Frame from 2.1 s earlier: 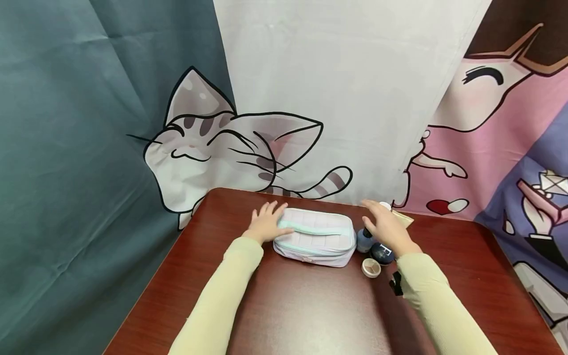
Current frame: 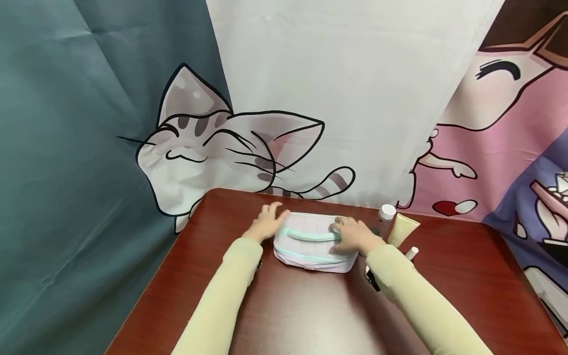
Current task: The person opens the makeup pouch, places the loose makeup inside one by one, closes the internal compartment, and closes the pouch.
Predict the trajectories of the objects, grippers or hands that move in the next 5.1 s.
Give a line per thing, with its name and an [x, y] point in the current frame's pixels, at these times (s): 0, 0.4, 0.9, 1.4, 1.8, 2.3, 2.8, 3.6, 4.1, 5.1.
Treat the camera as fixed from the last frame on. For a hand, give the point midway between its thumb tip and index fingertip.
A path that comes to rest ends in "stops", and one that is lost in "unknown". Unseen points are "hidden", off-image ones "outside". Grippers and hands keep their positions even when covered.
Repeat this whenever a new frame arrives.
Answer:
left hand: [288, 213] [282, 217] [281, 219] [281, 221] [277, 220] [273, 228] [269, 239] [270, 254] [285, 260] [297, 261]
right hand: [331, 237] [328, 247] [327, 250] [326, 250] [326, 250] [326, 250] [324, 253] [322, 247] [322, 248] [337, 253]

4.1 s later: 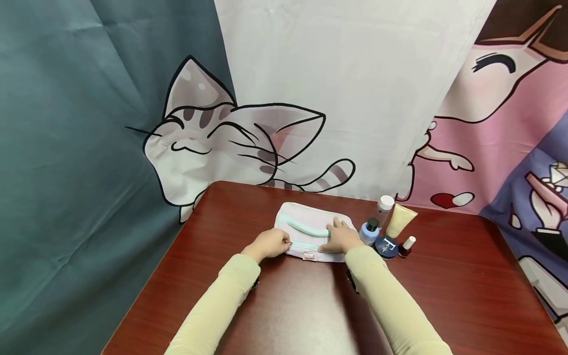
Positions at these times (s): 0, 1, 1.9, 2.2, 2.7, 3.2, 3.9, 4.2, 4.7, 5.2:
left hand: [286, 249] [299, 250] [313, 249] [302, 243] stops
right hand: [323, 239] [337, 243] [336, 240] [334, 248] [324, 255] [330, 253] [351, 249] [356, 240] [342, 259] [359, 244]

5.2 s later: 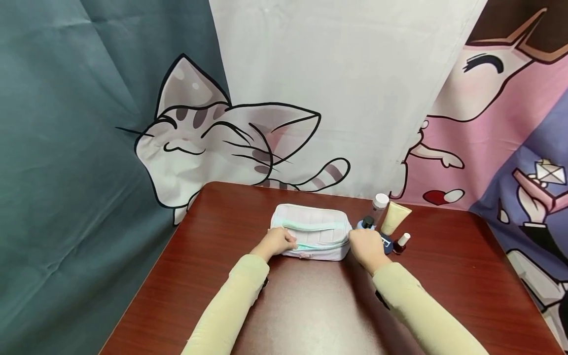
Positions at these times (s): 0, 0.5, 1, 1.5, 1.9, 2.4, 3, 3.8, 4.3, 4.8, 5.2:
left hand: [296, 247] [294, 251] [294, 253] [291, 253] [291, 248] [317, 253] [313, 261] [314, 253] [296, 236] [278, 231] [276, 230]
right hand: [356, 242] [352, 218] [347, 212] unknown

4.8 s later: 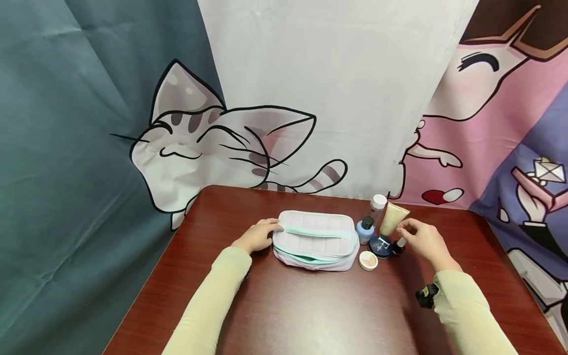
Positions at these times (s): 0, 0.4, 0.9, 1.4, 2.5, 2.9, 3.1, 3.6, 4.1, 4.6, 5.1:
dark nail polish bottle with white cap: [399, 247] [399, 247] [399, 246] [399, 246] [400, 246] [404, 240] [406, 232] [388, 221] [369, 213] [341, 208] [315, 204]
left hand: [276, 234] [274, 233] [277, 216] [275, 204] [283, 197] [283, 196] [284, 196] [283, 198] [282, 197] [285, 199] [287, 199]
right hand: [400, 230] [405, 232] [406, 236] [405, 237] [402, 239] [408, 231] [410, 222] [393, 208] [372, 202] [342, 201] [315, 200]

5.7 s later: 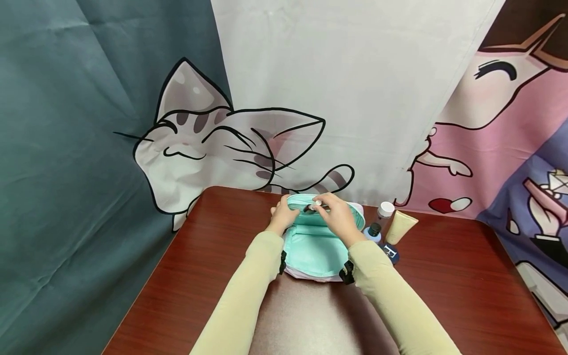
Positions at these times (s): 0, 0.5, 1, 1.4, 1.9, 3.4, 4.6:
dark nail polish bottle with white cap: [311, 208] [305, 210] [303, 212] stops
right hand: [312, 204] [306, 207] [304, 210] [300, 213] [301, 217] [402, 223] [374, 261]

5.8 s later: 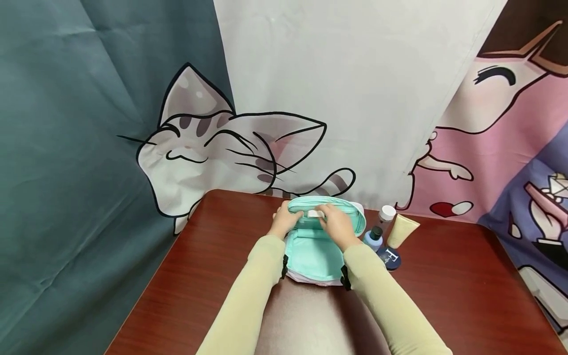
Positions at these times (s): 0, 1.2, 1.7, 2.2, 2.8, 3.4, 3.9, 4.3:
round navy powder compact: [390, 258] [390, 258] [388, 259] [389, 258] [398, 240] [334, 210] [328, 216] [333, 213]
right hand: [315, 215] [339, 220] [391, 251] [393, 260] [400, 230] [335, 208] [329, 216] [332, 210]

